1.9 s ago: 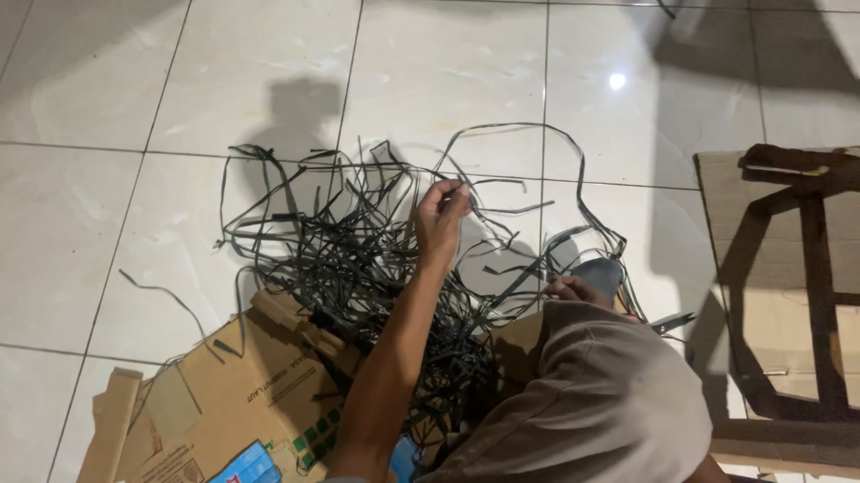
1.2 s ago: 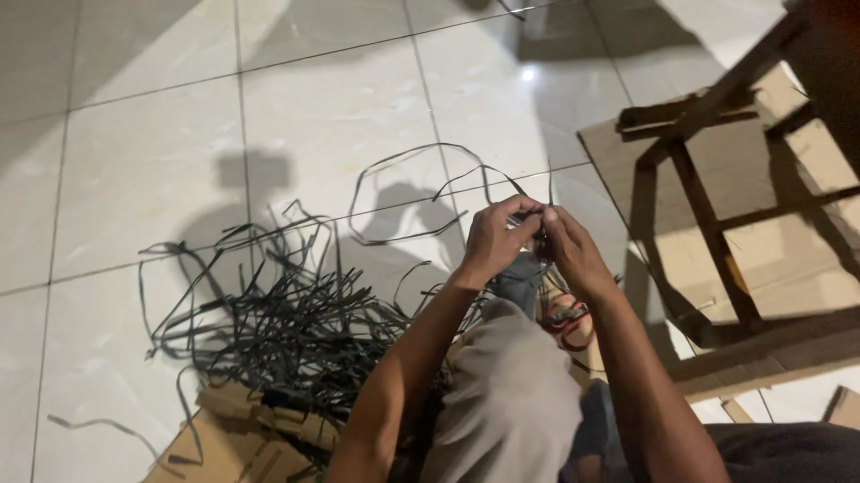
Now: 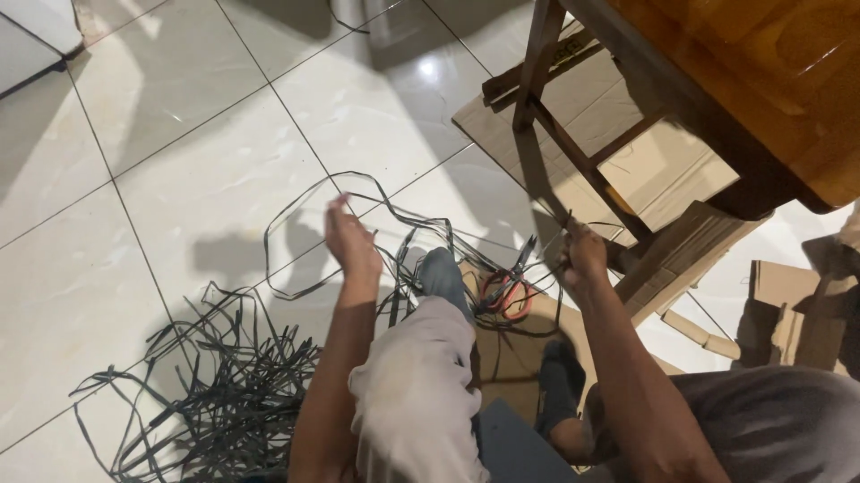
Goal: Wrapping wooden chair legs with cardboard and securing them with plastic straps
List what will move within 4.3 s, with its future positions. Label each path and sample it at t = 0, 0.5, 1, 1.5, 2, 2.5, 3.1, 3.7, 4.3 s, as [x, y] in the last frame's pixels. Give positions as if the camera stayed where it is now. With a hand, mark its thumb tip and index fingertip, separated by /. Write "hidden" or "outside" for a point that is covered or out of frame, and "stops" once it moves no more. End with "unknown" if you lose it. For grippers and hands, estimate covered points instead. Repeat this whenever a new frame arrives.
short black plastic strap: [567, 231] [521, 243] [491, 239] [515, 227] [515, 229] [492, 272] [506, 269] [498, 267] [536, 253]
left hand: [331, 202]/[343, 194] [390, 223]/[399, 220] [464, 244]/[461, 230] [480, 208]/[488, 214] [472, 213]/[476, 213] [483, 273]/[477, 258] [493, 267]/[496, 264] [481, 244]/[484, 250] [533, 253]/[535, 250]
right hand: [575, 220]/[565, 223] [537, 241]/[529, 241] [518, 239]/[506, 243] [523, 240]/[519, 257] [568, 244]/[563, 244] [508, 302]/[507, 286] [518, 272]/[520, 261] [501, 308]/[500, 305] [537, 260]/[536, 255]

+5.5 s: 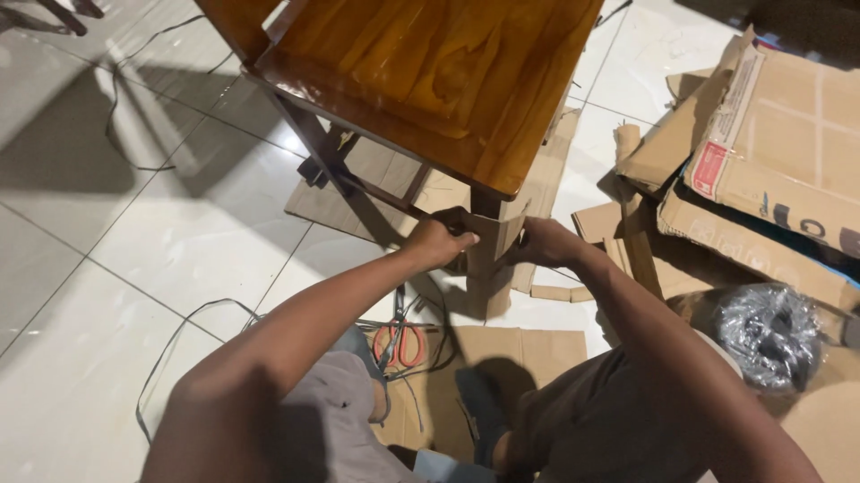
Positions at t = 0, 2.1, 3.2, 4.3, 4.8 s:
short black plastic strap: [517, 241] [536, 234] [485, 227] stops
folded cardboard strip: [492, 255] [491, 237] [489, 236] stops
left hand: [475, 241]/[462, 235] [510, 224]/[485, 201] [478, 222]/[478, 203] [472, 212]/[469, 208] [462, 202]/[459, 183]
right hand: [499, 261]/[507, 240] [562, 224]/[556, 217] [489, 231]/[504, 203] stops

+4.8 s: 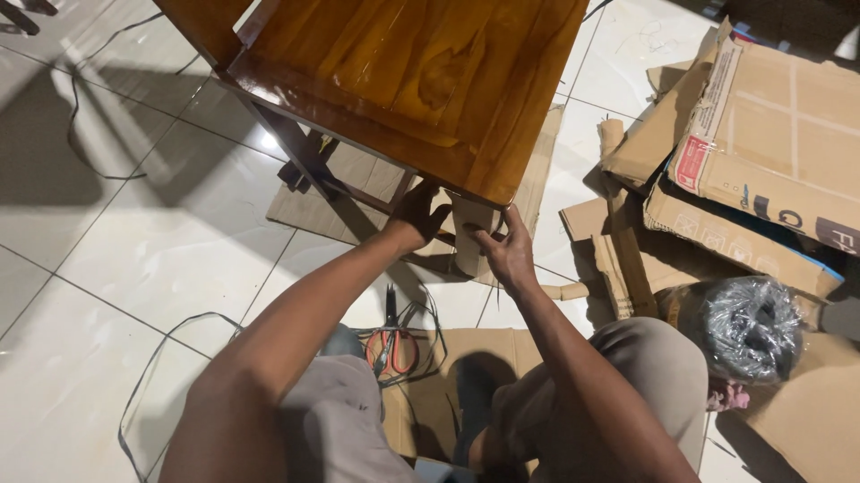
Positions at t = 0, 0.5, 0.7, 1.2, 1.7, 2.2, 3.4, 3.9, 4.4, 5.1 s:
short black plastic strap: [472, 228] [469, 230] [469, 228] [459, 233] [469, 236] [486, 247] [493, 255] [493, 258] [494, 262] [483, 247]
left hand: [448, 207]/[444, 187] [459, 204]/[458, 204] [445, 206]/[442, 209] [440, 247]/[435, 242] [465, 249]/[468, 252] [472, 251]/[473, 254] [495, 256]/[493, 259] [492, 255]/[489, 256] [495, 256]/[496, 254] [488, 262]/[492, 255]
right hand: [475, 235]/[487, 203] [471, 237]/[484, 203] [471, 237]/[484, 204] [469, 233]/[487, 211] [473, 233]/[489, 218] [503, 249]/[507, 221] [504, 259]/[500, 250] [498, 275]/[496, 267] [496, 287]/[495, 278] [488, 250]/[490, 248]

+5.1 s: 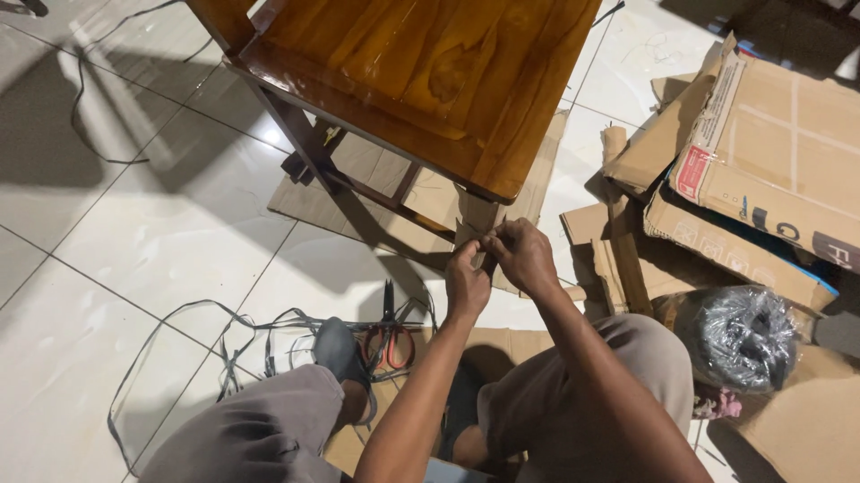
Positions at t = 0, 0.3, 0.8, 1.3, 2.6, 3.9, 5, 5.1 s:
left hand: [490, 255]/[494, 249] [493, 254]/[492, 255] [478, 254]/[481, 251] [479, 252]/[479, 249] [462, 234]/[472, 233] [460, 244]/[462, 241] [465, 238]/[474, 244] [462, 237]/[472, 242]

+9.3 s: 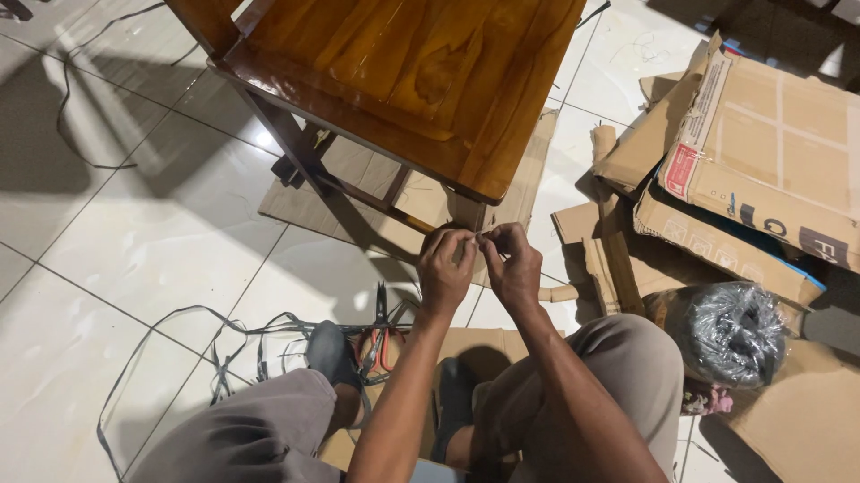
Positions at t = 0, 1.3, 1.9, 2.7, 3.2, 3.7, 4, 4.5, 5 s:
left hand: [470, 238]/[473, 239] [468, 239]/[473, 238] [467, 237]/[469, 235] [468, 242]/[468, 240] [459, 239]/[456, 241] [465, 236]/[461, 236] stops

